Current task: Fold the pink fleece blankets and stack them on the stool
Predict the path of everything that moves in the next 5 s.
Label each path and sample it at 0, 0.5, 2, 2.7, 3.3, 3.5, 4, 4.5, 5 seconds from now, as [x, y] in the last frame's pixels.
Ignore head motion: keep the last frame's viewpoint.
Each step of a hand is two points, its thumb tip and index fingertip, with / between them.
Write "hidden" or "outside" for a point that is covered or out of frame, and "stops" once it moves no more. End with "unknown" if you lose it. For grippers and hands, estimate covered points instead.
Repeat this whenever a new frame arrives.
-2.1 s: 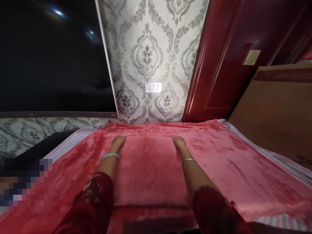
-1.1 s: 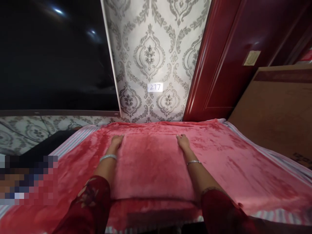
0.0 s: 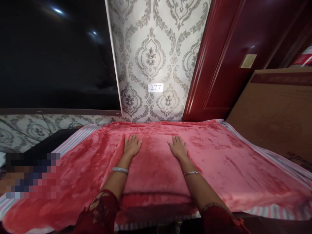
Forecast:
left hand: [140, 141]/[138, 136] [139, 140]/[133, 136] [135, 142]/[131, 136] [134, 141]/[130, 136] [135, 140]/[131, 135] [146, 150]/[144, 141] [140, 166]/[139, 154] [113, 172]/[112, 161] [112, 166]/[107, 159]
right hand: [169, 142]/[172, 137] [169, 142]/[172, 137] [169, 142]/[173, 137] [150, 144]/[153, 138] [175, 143]/[177, 136] [159, 152]/[158, 142] [169, 165]/[170, 154] [191, 170]/[190, 160] [193, 172]/[192, 162]

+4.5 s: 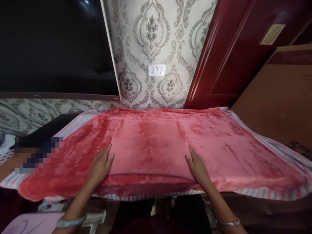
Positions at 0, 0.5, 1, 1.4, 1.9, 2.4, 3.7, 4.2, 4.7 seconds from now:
small folded pink fleece blanket: [150, 146] [150, 146] [151, 151] [155, 153] [155, 154] [153, 153] [150, 148] [155, 126] [158, 148]
left hand: [112, 155]/[111, 145] [111, 149]/[106, 143] [104, 157]/[104, 145] [111, 164]/[110, 147] [110, 157]/[115, 148] [110, 156]/[116, 148] [113, 146]/[117, 142] unknown
right hand: [187, 155]/[187, 146] [190, 156]/[189, 147] [197, 165]/[194, 152] [198, 177]/[197, 155] [193, 169]/[189, 155] [191, 168]/[188, 153] [189, 157]/[183, 148] [213, 109]/[210, 110] [193, 134]/[184, 136]

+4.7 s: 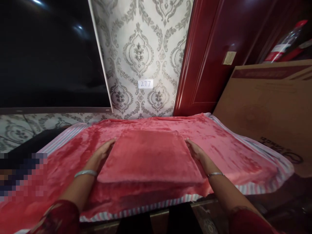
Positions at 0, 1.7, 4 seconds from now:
small folded pink fleece blanket: [151, 156] [152, 155] [185, 140]
left hand: [119, 138]/[124, 144] [130, 160]/[130, 157] unknown
right hand: [183, 139]/[175, 142] [175, 155]/[171, 156] [224, 148]/[220, 142]

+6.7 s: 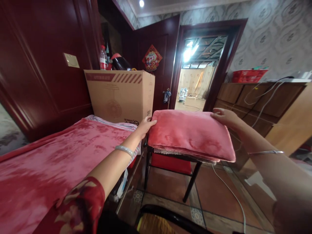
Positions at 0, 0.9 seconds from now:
small folded pink fleece blanket: [190, 133] [164, 138]
left hand: [159, 121]/[155, 118] [42, 211]/[46, 194]
right hand: [208, 114]/[210, 111] [107, 207]/[92, 212]

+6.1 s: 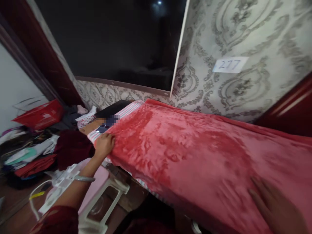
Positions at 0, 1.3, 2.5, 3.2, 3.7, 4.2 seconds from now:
large pink fleece blanket: [214, 159] [214, 159] [214, 159] [228, 154] stops
left hand: [115, 138]/[115, 137] [167, 129]/[167, 128] [162, 131]/[165, 130] [135, 115]/[133, 111] [135, 108]/[135, 106] [132, 103]/[131, 103]

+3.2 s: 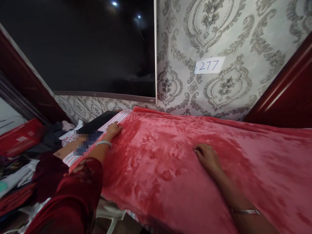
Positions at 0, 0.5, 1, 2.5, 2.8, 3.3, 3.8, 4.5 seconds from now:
large pink fleece blanket: [224, 169] [223, 166] [224, 171] [218, 169] [216, 168] [208, 172] [223, 179] [209, 172]
left hand: [122, 127]/[120, 123] [120, 120]/[120, 118] [116, 116]/[115, 115] [148, 136]/[148, 133] [148, 132]/[148, 133] [147, 130]/[146, 131] [144, 125]/[142, 127] [144, 129]/[142, 128]
right hand: [196, 150]/[193, 151] [187, 151]/[187, 144] [188, 150]/[187, 144] [172, 142]/[170, 144] [171, 141]/[169, 142] [200, 140]/[196, 139] [209, 153]/[209, 145] [222, 148]/[219, 150]

